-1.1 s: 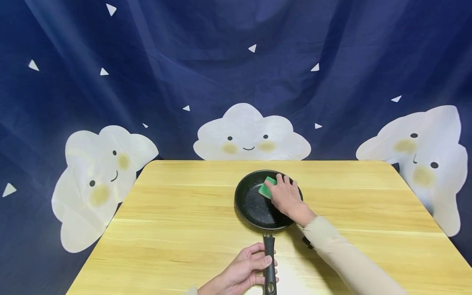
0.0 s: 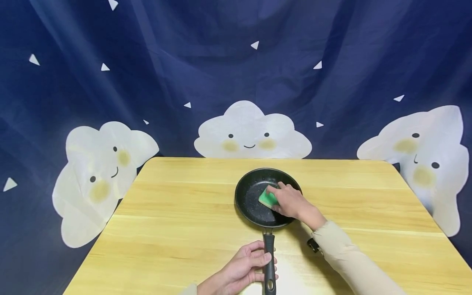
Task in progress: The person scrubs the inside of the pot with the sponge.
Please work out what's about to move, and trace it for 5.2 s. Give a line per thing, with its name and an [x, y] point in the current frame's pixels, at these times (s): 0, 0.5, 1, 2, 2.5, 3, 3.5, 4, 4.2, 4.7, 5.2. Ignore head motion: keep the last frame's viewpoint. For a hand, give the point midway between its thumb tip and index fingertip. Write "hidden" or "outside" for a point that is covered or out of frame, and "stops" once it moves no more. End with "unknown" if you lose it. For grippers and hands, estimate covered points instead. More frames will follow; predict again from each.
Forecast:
green and yellow sponge: [269, 199] [267, 203] [264, 207] [252, 208] [250, 205] [248, 202] [250, 193] [256, 186] [258, 185] [263, 184] [270, 188]
right hand: [269, 203] [266, 206] [262, 210] [248, 208] [244, 204] [243, 199] [246, 192] [253, 189] [256, 188] [260, 187] [270, 191]

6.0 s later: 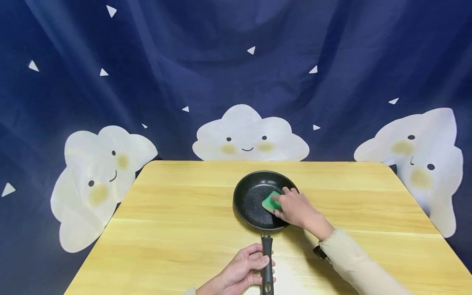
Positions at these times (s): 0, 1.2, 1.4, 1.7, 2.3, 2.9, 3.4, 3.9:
green and yellow sponge: [274, 203] [269, 218] [271, 220] [275, 219] [291, 197] [308, 192] [320, 193] [323, 197]
right hand: [272, 207] [266, 221] [268, 223] [271, 220] [287, 195] [306, 188] [318, 188] [322, 192]

